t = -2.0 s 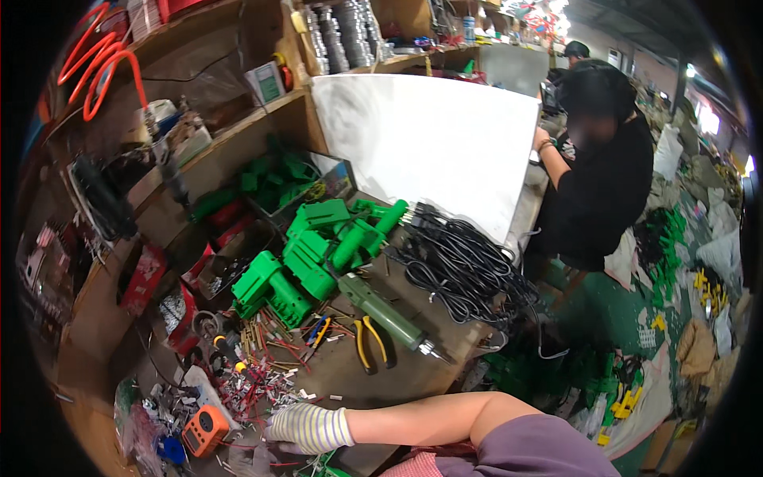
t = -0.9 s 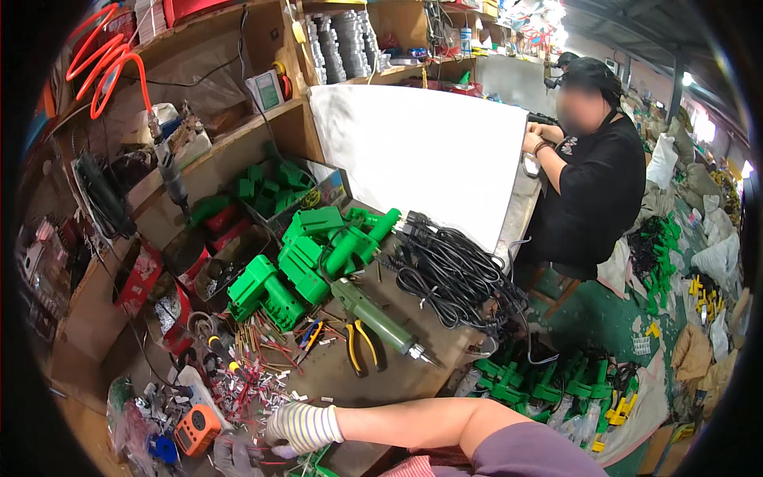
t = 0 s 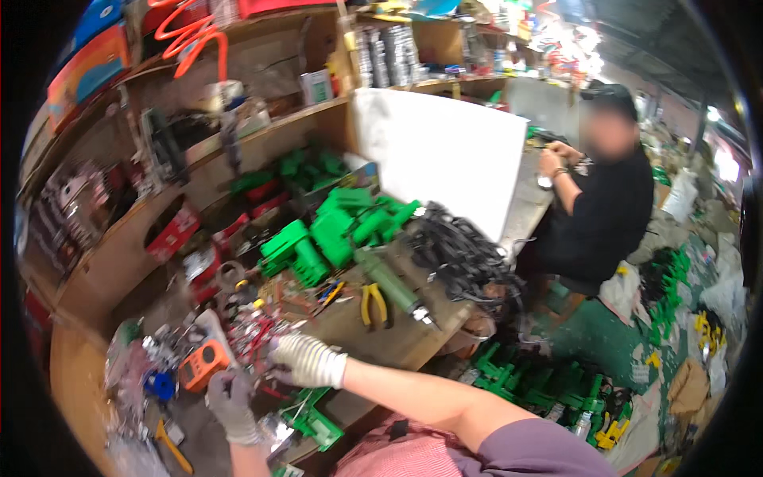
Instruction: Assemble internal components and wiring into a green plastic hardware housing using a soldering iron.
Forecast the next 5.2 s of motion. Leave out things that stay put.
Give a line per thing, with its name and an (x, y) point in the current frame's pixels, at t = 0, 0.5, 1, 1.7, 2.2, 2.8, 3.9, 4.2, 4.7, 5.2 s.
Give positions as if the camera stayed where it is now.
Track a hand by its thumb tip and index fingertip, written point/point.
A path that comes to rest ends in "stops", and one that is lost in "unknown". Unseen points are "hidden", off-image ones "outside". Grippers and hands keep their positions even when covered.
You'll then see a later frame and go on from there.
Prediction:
bubble-wrapped metal heating plate: (279, 434) (279, 434) (279, 434) (279, 434) (279, 434) (282, 444) (266, 466) (281, 449) (255, 447) (245, 449)
indicator light with red leads: hidden (257, 374) (254, 372) (202, 425) (328, 391) (319, 397) (339, 386) (306, 383) (293, 384) (288, 380)
left hand: (237, 374)/(237, 378) (232, 374)/(232, 380) (230, 375)/(232, 380) (212, 406)/(210, 407) (315, 439)/(304, 423) (300, 447)/(277, 406) (295, 441)/(292, 415) (303, 447)/(280, 412) (307, 402)/(297, 397) (291, 409)/(284, 406)
right hand: (277, 373)/(275, 366) (274, 376)/(271, 366) (275, 372)/(271, 365) (296, 357)/(292, 351) (324, 410)/(322, 402) (324, 415)/(328, 407) (332, 414)/(324, 406) (319, 407)/(313, 379) (333, 395)/(322, 379) (311, 411)/(293, 396)

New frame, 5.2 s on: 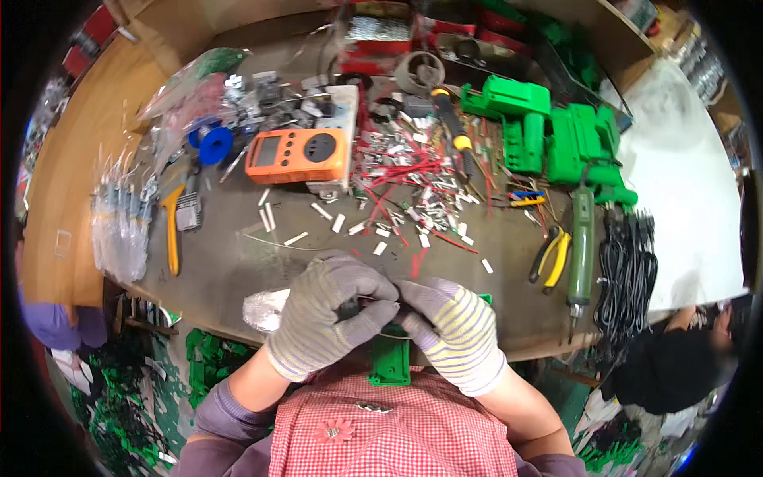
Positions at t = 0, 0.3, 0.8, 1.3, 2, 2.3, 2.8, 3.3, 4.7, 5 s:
indicator light with red leads: (417, 268) (424, 266) (445, 271) (413, 266) (410, 266) (412, 273) (413, 273) (422, 269) (422, 266) (417, 270)
short white insulating sleeve: hidden hidden hidden hidden hidden hidden hidden hidden (502, 258) (439, 303)
left hand: (390, 310)/(385, 300) (382, 314)/(384, 304) (382, 323)/(383, 308) (383, 299)/(388, 285) (392, 301)/(390, 290) (395, 322)/(394, 309) (399, 330)/(407, 311) (403, 328)/(399, 314) (402, 318)/(398, 309) (405, 317)/(398, 305)
right hand: (407, 323)/(406, 294) (407, 314)/(405, 296) (415, 297)/(418, 287) (390, 311)/(397, 302) (406, 311)/(418, 294) (425, 313)/(426, 316) (423, 329)/(430, 322) (425, 313)/(426, 331) (508, 264)/(512, 252) (445, 311)/(446, 297)

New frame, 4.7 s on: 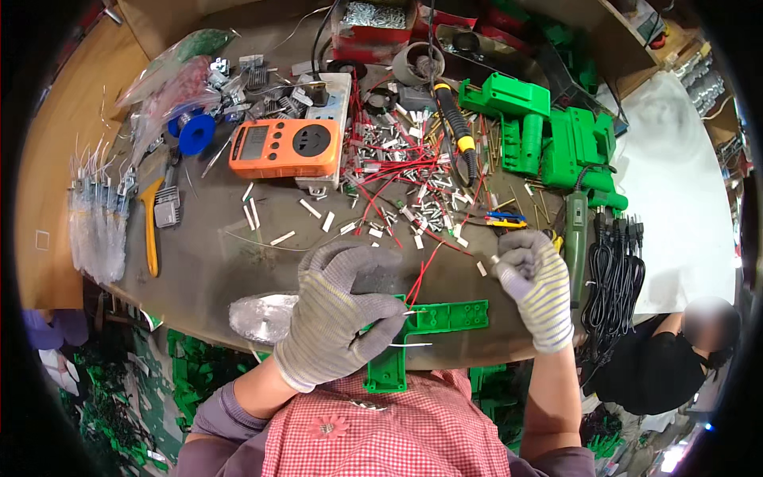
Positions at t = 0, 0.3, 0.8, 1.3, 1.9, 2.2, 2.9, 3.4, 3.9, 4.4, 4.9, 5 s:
green plastic housing half: (403, 330) (403, 330) (403, 330) (403, 330) (403, 330) (403, 330) (391, 335) (379, 354) stops
bubble-wrapped metal heating plate: (269, 318) (269, 318) (269, 318) (269, 318) (269, 318) (269, 318) (285, 327) (255, 326) stops
bundled black power cord: hidden hidden hidden hidden hidden (621, 276) (604, 181) (499, 228) (504, 228) stops
short white insulating sleeve: (495, 259) (432, 307) (423, 310) (393, 320) hidden hidden (366, 321) stops
white insulating sleeve: (310, 207) (310, 207) (310, 207) (310, 207) (310, 207) (310, 207) (310, 207) hidden hidden hidden (407, 329) (412, 333)
left hand: (395, 323)/(391, 314) (400, 322)/(391, 310) (400, 324)/(392, 312) (386, 330)/(383, 314) (369, 317)/(377, 308) (376, 320)/(382, 308) (333, 357)/(340, 295) (308, 218)/(303, 213) (316, 214)/(311, 207) (326, 226)/(321, 218) (392, 331)/(390, 323) (395, 338)/(397, 330)
right hand: (501, 265)/(506, 253) (439, 315)/(441, 301) (432, 313)/(436, 301) (406, 323)/(402, 309) (421, 315)/(429, 305) (585, 332)/(614, 297) (656, 207)/(650, 183) (518, 283)/(528, 254) (420, 263)/(429, 254) (438, 307)/(442, 300) (412, 344)/(422, 328) (412, 343)/(422, 328)

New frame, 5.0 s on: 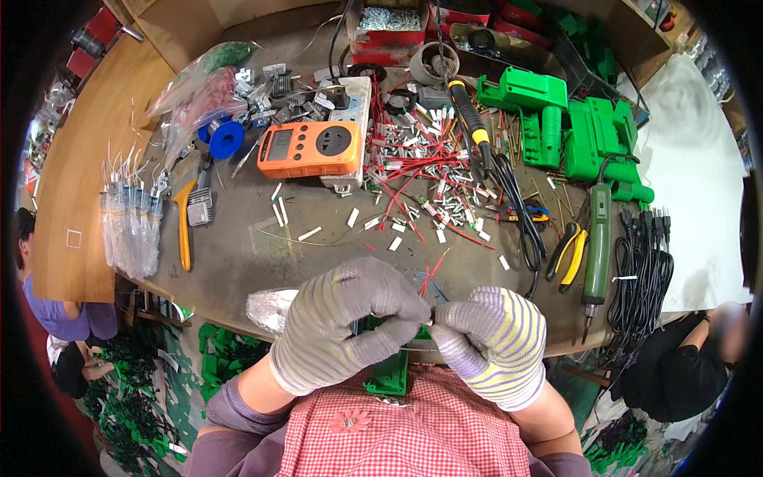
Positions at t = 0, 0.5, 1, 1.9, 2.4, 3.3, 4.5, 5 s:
indicator light with red leads: (434, 273) (434, 273) (434, 273) (434, 273) (432, 278) (428, 285) (426, 293) (426, 299)
bundled black power cord: (521, 222) (521, 220) (517, 227) (521, 222) (513, 217) (525, 221) (505, 225) (507, 224)
white insulating sleeve: (428, 322) hidden hidden hidden (445, 333) hidden hidden hidden
left hand: (412, 327)/(413, 318) (407, 329)/(416, 318) (418, 365)/(430, 347) (436, 362)/(446, 337) (426, 348)/(446, 266) (390, 363)/(380, 346) (394, 338)/(396, 317) (408, 353)/(396, 336)
right hand: (429, 333)/(439, 318) (433, 340)/(445, 327) (454, 347)/(452, 322) (453, 336)/(454, 309) (458, 335)/(458, 314) (421, 321)/(428, 312) (393, 348)/(411, 340) (431, 347)/(427, 339)

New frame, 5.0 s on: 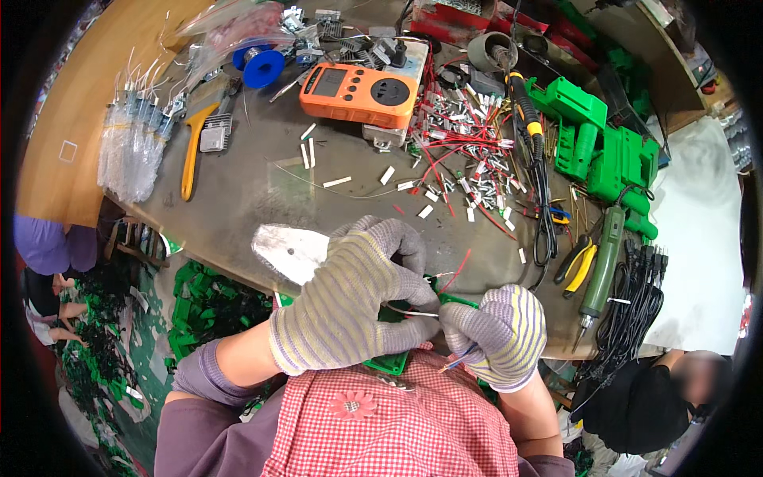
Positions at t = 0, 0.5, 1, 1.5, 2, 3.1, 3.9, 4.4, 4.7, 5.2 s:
left hand: (425, 327)/(415, 307) (434, 325)/(438, 306) (436, 321)/(438, 303) (436, 321)/(440, 298) (434, 317)/(437, 296) (434, 327)/(432, 312) (428, 324)/(424, 310) (424, 318)/(417, 305) (420, 325)/(421, 314) (460, 281)/(472, 228)
right hand: (444, 325)/(444, 315) (457, 358)/(461, 335) (452, 355)/(457, 334) (454, 343)/(458, 325) (457, 329)/(468, 314) (445, 341)/(459, 339) (455, 328)/(464, 320) (451, 328)/(455, 323) (445, 346)/(467, 326) (466, 300)/(485, 307)

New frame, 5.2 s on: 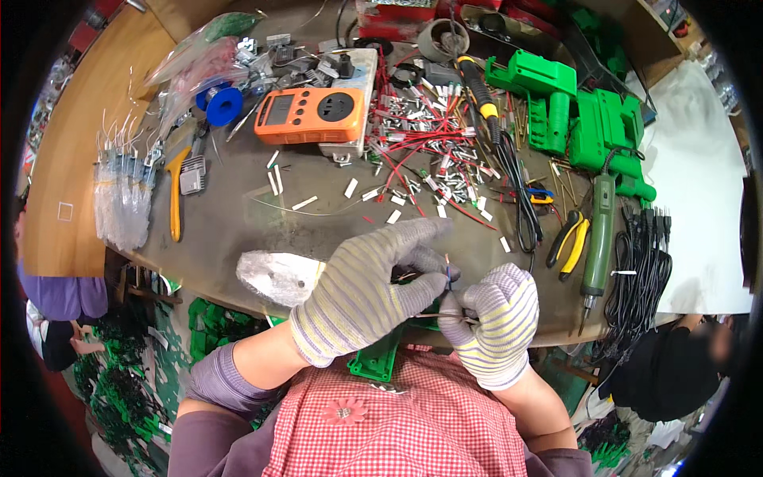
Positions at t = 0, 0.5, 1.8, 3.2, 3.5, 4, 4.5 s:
black and yellow soldering iron: (480, 94) (480, 94) (480, 94) (622, 213) (574, 272) (571, 267) (571, 265)
blue spool of solder wire: (219, 101) (219, 101) (219, 101) (221, 109) (225, 128) stops
left hand: (433, 283)/(442, 226) (437, 285)/(445, 228) (450, 320)/(491, 241) (372, 281)/(390, 268) (397, 307)/(422, 288) (401, 295)/(419, 279) (407, 294)/(426, 280)
right hand: (448, 300)/(466, 305) (436, 321)/(457, 310) (469, 316)/(486, 303) (664, 219)/(642, 195) (624, 251)/(598, 244) stops

